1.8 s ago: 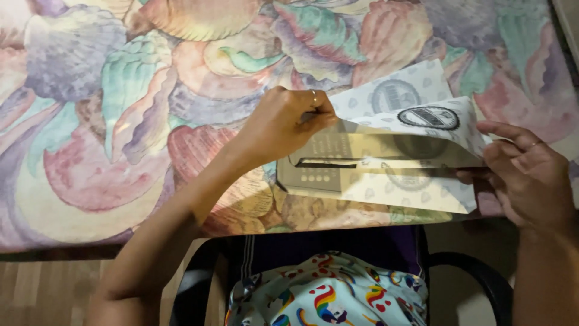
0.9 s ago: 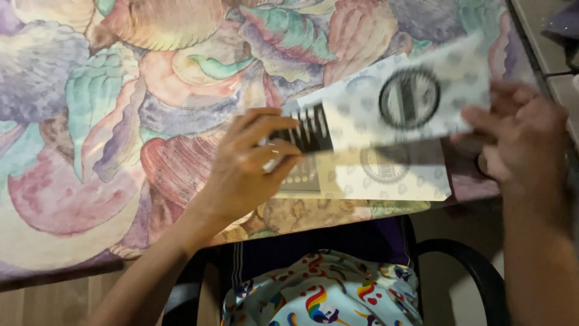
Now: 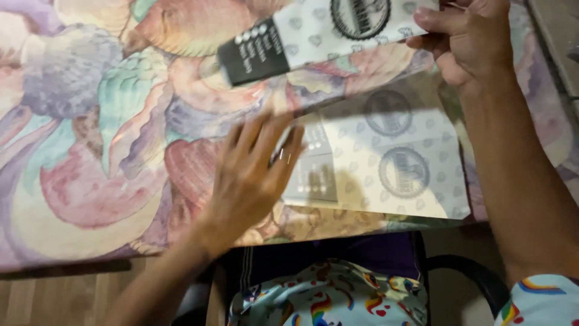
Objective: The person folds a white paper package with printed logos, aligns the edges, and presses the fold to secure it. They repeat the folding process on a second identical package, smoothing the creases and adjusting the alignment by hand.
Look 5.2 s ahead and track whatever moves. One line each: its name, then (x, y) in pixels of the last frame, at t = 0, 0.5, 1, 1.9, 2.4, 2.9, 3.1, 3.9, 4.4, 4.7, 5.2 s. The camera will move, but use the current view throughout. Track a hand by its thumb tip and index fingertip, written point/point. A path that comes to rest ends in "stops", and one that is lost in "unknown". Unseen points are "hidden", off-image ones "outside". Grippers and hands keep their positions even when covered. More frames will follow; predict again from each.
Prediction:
folded shawarma paper sleeve: (330, 27) (265, 86) (245, 107) stops
left hand: (307, 143)/(302, 131) (241, 76)/(246, 93) (286, 156)/(290, 147) (350, 205)/(342, 199) (345, 203)/(342, 196) (343, 204)/(338, 196) (344, 204)/(337, 197) (357, 204)/(348, 191) (353, 202)/(346, 191) stops
right hand: (415, 13)/outside (400, 85)/(395, 81) (417, 218)/(424, 205) (421, 209)/(423, 203) (424, 209)/(425, 200) (423, 206)/(423, 201) (426, 204)/(424, 200) (422, 201)/(424, 198) (420, 197)/(421, 197) (416, 203)/(421, 196) (416, 202)/(421, 197)

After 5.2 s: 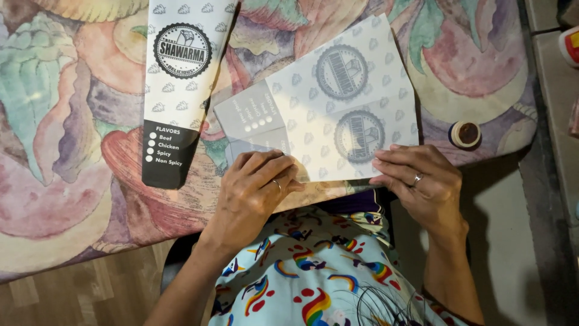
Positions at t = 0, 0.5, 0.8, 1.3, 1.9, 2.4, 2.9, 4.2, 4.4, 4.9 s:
left hand: (306, 179)/(296, 169) (306, 175)/(297, 171) (305, 180)/(299, 174) (299, 177)/(295, 172) (299, 179)/(293, 176) (300, 179)/(296, 174) (300, 179)/(296, 175) (300, 177)/(296, 172) (301, 176)/(297, 173) (279, 179)/(279, 176)
right hand: (369, 171)/(373, 165) (368, 169)/(372, 166) (366, 166)/(368, 168) (363, 170)/(368, 169) (365, 169)/(368, 168) (366, 174)/(369, 168) (367, 172)/(371, 166) (365, 170)/(367, 169) (340, 175)/(341, 173) (309, 171)/(310, 173)

